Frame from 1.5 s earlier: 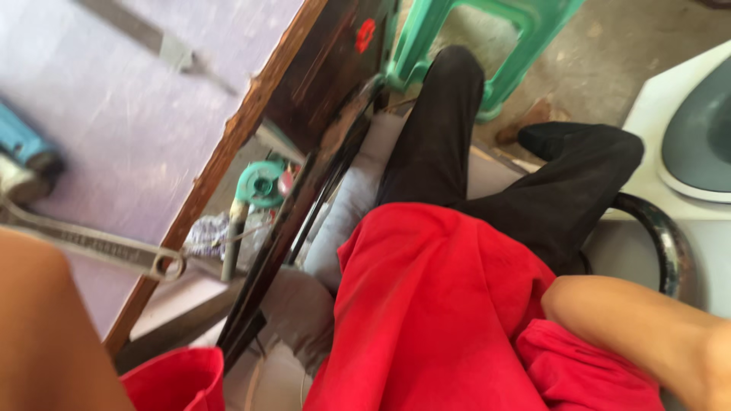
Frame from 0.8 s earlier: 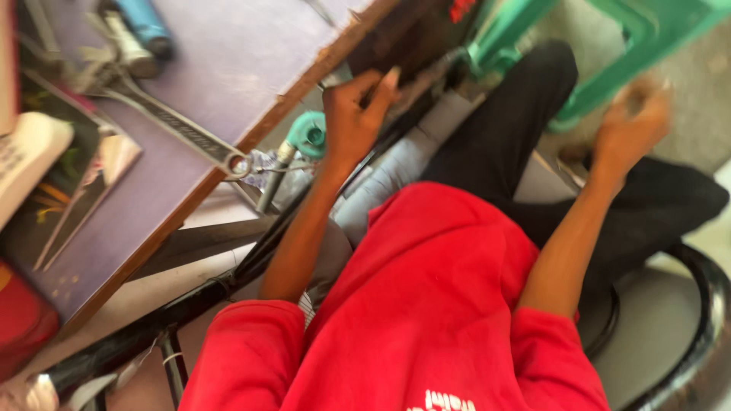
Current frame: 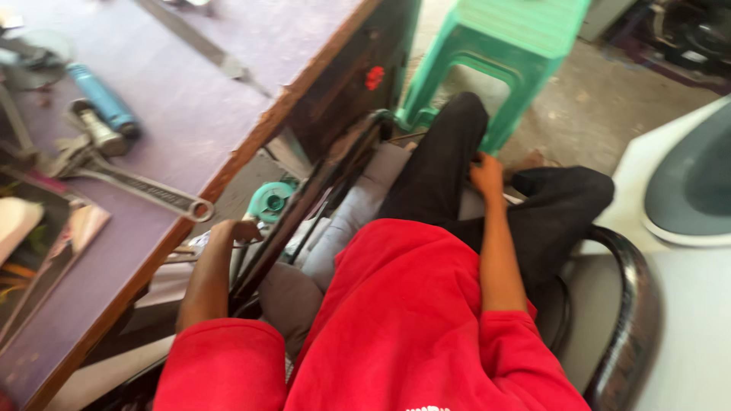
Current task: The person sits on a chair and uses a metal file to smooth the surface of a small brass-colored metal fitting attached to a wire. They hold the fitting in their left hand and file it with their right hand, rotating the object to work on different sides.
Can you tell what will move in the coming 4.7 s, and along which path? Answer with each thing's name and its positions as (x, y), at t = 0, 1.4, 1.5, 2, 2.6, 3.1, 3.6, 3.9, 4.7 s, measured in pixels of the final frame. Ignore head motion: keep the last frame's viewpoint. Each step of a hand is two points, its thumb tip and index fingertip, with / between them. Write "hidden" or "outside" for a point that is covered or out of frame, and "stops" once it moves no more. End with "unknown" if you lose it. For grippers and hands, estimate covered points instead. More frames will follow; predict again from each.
bent copper wire with brass fitting: (402, 138) (402, 138) (393, 135) (379, 154) (420, 121) (505, 74) (530, 113) (534, 117) (407, 124)
left hand: (257, 240)/(246, 246) (304, 143)/(307, 159) (311, 138)/(319, 163) (301, 130)/(322, 179) (361, 152)/(358, 114) (379, 132)/(380, 115) (382, 132)/(380, 119) (372, 124)/(378, 103) (408, 133)/(419, 125)
right hand: (467, 156)/(470, 149) (481, 163)/(481, 158) (480, 143)/(479, 134) (318, 195)/(317, 182) (394, 143)/(391, 136) (499, 25)/(502, 37) (534, 77)/(540, 86) (534, 82)/(539, 90) (385, 131)/(385, 107)

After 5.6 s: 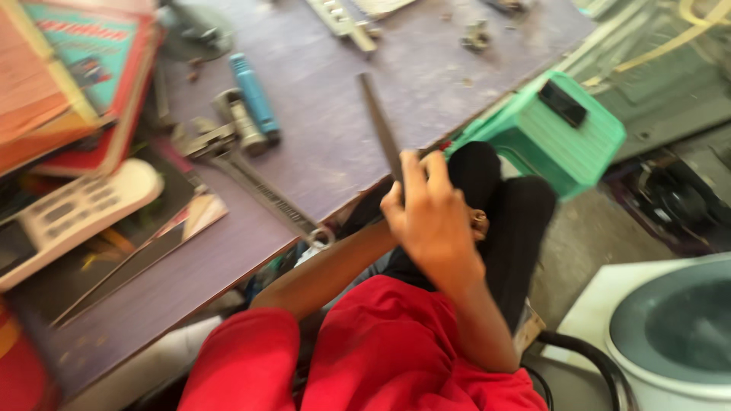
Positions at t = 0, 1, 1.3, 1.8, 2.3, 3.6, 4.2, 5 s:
flat metal file: (386, 143) (466, 290) (457, 298) (449, 298) (452, 290) (451, 287) (462, 266) (455, 278)
bent copper wire with brass fitting: (479, 221) (482, 249) (493, 268) stops
left hand: (401, 190)/(415, 167) (473, 228)/(476, 233) (496, 251)/(484, 250) (490, 245)/(480, 248) stops
right hand: (395, 188)/(403, 156) (459, 317)/(476, 295) (446, 314)/(468, 292) (434, 317)/(461, 295) (433, 309)/(464, 288) (434, 306)/(462, 284) (439, 294)/(468, 273) (437, 304)/(463, 282)

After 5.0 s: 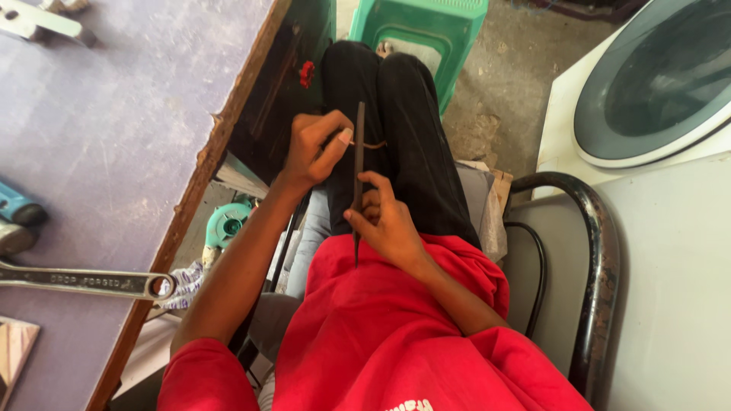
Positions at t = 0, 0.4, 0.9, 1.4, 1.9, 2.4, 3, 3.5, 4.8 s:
flat metal file: (359, 177) (361, 183) (362, 175) (370, 174) (375, 177) (371, 179) (352, 180) (353, 155) (380, 174)
bent copper wire with brass fitting: (368, 146) (369, 143) (360, 147) (365, 144) (368, 143) (367, 143) (365, 142) (345, 141) (362, 143)
left hand: (346, 133)/(346, 137) (348, 133)/(347, 136) (345, 130)/(346, 135) (348, 128)/(348, 134) (349, 128)/(350, 134) (346, 124)/(348, 132) (342, 117)/(335, 123) stops
right hand: (350, 214)/(364, 177) (353, 218)/(367, 181) (353, 209)/(366, 172) (356, 204)/(370, 168) (362, 200)/(378, 165) (361, 201)/(374, 166) (345, 214)/(355, 172) (345, 195)/(352, 152) (380, 184)/(369, 153)

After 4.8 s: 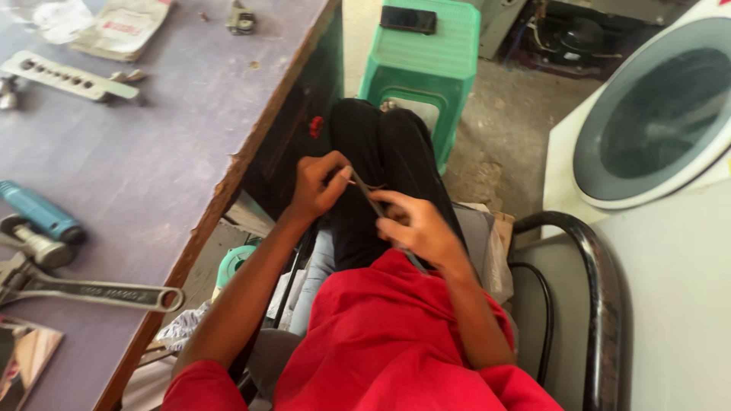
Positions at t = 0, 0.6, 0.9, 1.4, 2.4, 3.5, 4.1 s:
flat metal file: (383, 215) (364, 198) (365, 209) (368, 204) (409, 266) (418, 271) (412, 279)
bent copper wire with brass fitting: (365, 187) (352, 183) (349, 184) (355, 192) (373, 221) (389, 235) (403, 251)
left hand: (346, 169)/(344, 174) (344, 170)/(343, 173) (343, 172)/(342, 174) (348, 182)/(344, 185) (364, 211)/(361, 216) (379, 247)/(366, 247) (389, 302)/(380, 283)
right hand: (383, 224)/(373, 197) (359, 217)/(359, 187) (362, 225)/(363, 194) (363, 227)/(366, 196) (415, 295)/(413, 267) (427, 294)/(416, 264) (432, 295)/(410, 274)

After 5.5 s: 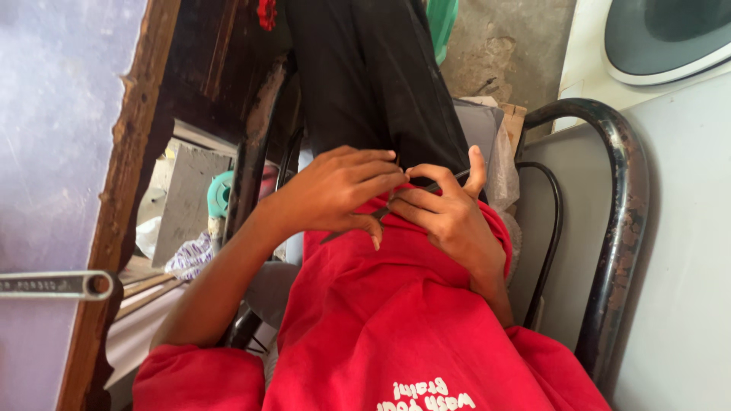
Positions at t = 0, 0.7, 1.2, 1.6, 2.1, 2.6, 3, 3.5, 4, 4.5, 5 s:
flat metal file: (388, 209) (447, 182) (451, 177) (442, 180) (453, 176) (456, 177) (432, 189) (435, 207) (437, 210) (441, 225) (433, 223)
bent copper wire with brass fitting: (384, 208) (387, 203) (385, 198) (385, 200) (385, 197) (386, 198) (386, 202) (386, 194) (380, 191) (382, 180) (381, 181)
left hand: (380, 241)/(401, 174) (380, 239)/(396, 168) (379, 238)/(396, 168) (380, 241)/(395, 171) (378, 240)/(394, 173) (380, 242)/(395, 171) (379, 242)/(394, 171) (374, 232)/(392, 170) (370, 221)/(381, 160) (368, 220)/(377, 155) (366, 223)/(376, 157)
right hand: (419, 205)/(405, 201) (452, 180)/(442, 177) (461, 172)/(448, 170) (455, 179)/(443, 173) (469, 176)/(449, 171) (478, 179)/(453, 171) (474, 196)/(438, 183) (474, 229)/(433, 203) (462, 238)/(437, 212) (457, 254)/(437, 223) (445, 250)/(434, 221)

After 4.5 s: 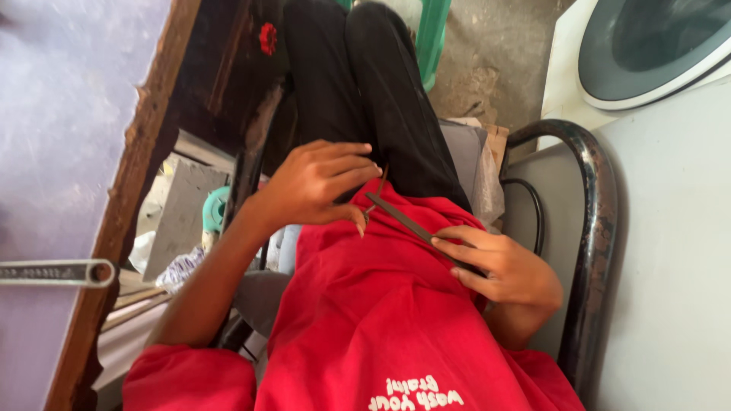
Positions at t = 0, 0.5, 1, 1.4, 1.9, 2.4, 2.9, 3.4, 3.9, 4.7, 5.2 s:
flat metal file: (432, 239) (424, 237) (409, 237) (418, 247) (400, 230) (397, 230) (384, 226) (390, 225) (393, 219) (396, 228) (397, 233)
left hand: (364, 231)/(373, 172) (363, 234)/(373, 174) (365, 237)/(372, 177) (364, 237)/(373, 177) (364, 238)/(373, 178) (364, 236)/(371, 177) (364, 237)/(371, 178) (367, 240)/(379, 145) (377, 242)/(366, 141) (373, 238)/(356, 188) (370, 237)/(354, 186)
right hand: (447, 266)/(428, 237) (437, 263)/(425, 236) (416, 262)/(420, 242) (414, 262)/(424, 248) (405, 248)/(417, 238) (396, 244)/(407, 233) (387, 241)/(399, 230) (387, 237)/(398, 229) (394, 233)/(409, 228) (398, 233)/(410, 232) (392, 235)/(407, 230)

